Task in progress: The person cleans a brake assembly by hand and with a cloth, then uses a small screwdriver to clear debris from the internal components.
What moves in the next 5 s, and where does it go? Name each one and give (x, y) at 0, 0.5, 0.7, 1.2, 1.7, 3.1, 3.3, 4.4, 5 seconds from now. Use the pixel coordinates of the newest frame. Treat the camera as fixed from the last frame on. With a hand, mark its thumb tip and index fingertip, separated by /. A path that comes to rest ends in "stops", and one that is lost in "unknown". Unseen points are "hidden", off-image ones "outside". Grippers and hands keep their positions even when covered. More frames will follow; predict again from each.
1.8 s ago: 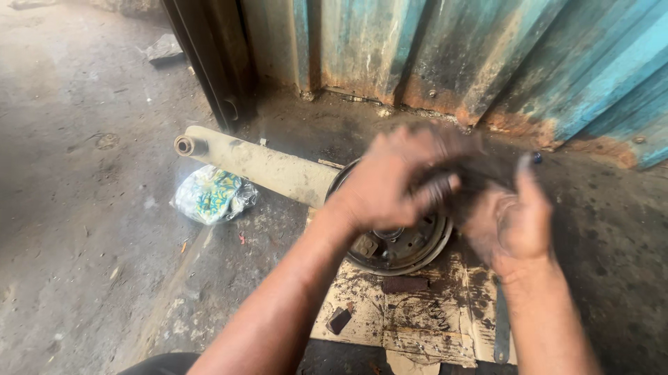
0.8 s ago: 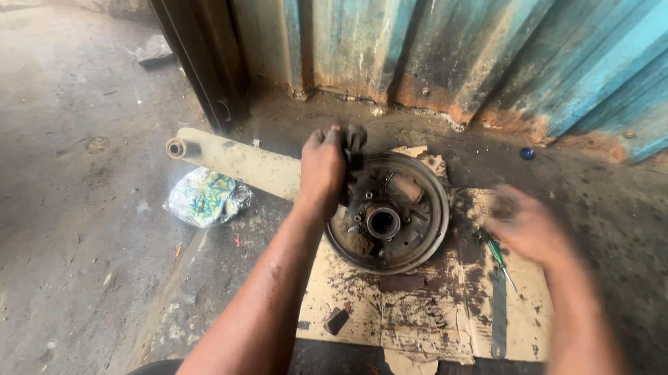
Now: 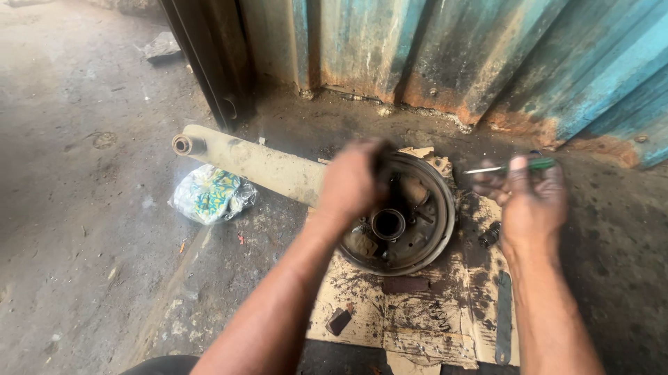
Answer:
dark greasy cloth: (382, 167) (383, 176) (380, 174) (369, 167) stops
small green-handled screwdriver: (514, 167) (464, 177) (447, 176) (462, 174) (469, 184) (464, 170) (449, 178) (431, 198) (456, 180)
left hand: (397, 170)/(392, 153) (408, 194)/(386, 159) (409, 190)/(391, 165) (393, 181)/(384, 173) (392, 185)/(380, 169) (383, 188)/(383, 171) stops
right hand: (507, 163)/(513, 159) (460, 174)/(479, 156) (444, 173)/(456, 152) (467, 165)/(489, 146) (469, 180)/(484, 173) (466, 174)/(481, 150) (466, 175)/(482, 149) (442, 188)/(454, 175) (471, 177)/(490, 170)

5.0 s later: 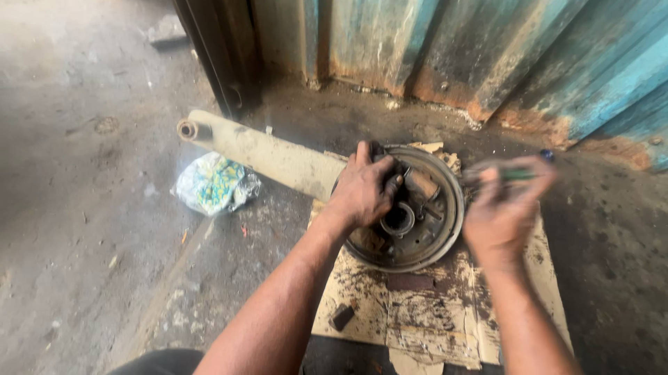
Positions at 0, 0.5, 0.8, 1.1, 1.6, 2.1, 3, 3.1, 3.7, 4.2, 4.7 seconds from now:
dark greasy cloth: (380, 158) (380, 158) (379, 158) (381, 162) (381, 165) (385, 161) (391, 170) stops
small green-handled screwdriver: (499, 176) (496, 182) (483, 187) (478, 189) (519, 256) (521, 286) stops
flat metal blade: (508, 327) (508, 327) (508, 327) (508, 327) (508, 327) (532, 338) (487, 206) (480, 209) (445, 214) (441, 205) (408, 249)
left hand: (395, 183)/(393, 167) (397, 184)/(394, 165) (398, 184)/(395, 163) (399, 184)/(396, 164) (377, 190)/(388, 151) (389, 176)/(390, 150) (414, 192)/(387, 148) (409, 192)/(384, 148) (412, 187)/(384, 154) (412, 191)/(382, 154) (405, 194)/(378, 153)
right hand: (483, 176)/(503, 170) (485, 178)/(503, 172) (474, 181)/(496, 169) (476, 184)/(497, 170) (510, 250)/(530, 217) (524, 313)/(533, 321) (518, 216)/(523, 215) (493, 216)/(507, 205) (431, 240)/(468, 207) (420, 228)/(453, 194) (396, 258)/(422, 230)

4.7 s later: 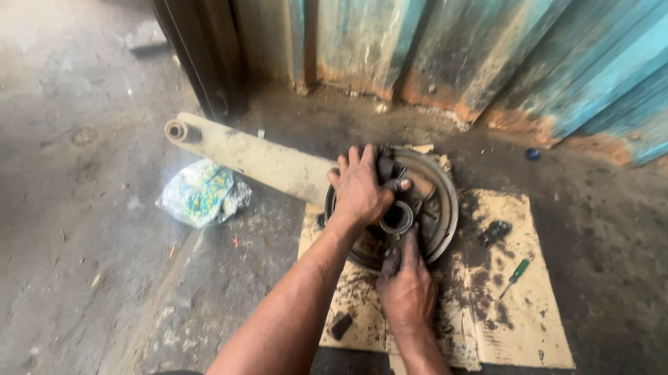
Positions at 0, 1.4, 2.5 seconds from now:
flat metal blade: (407, 245) (434, 202) (434, 199)
right hand: (392, 255)/(418, 226) (418, 208)/(447, 174) (415, 225)/(445, 195)

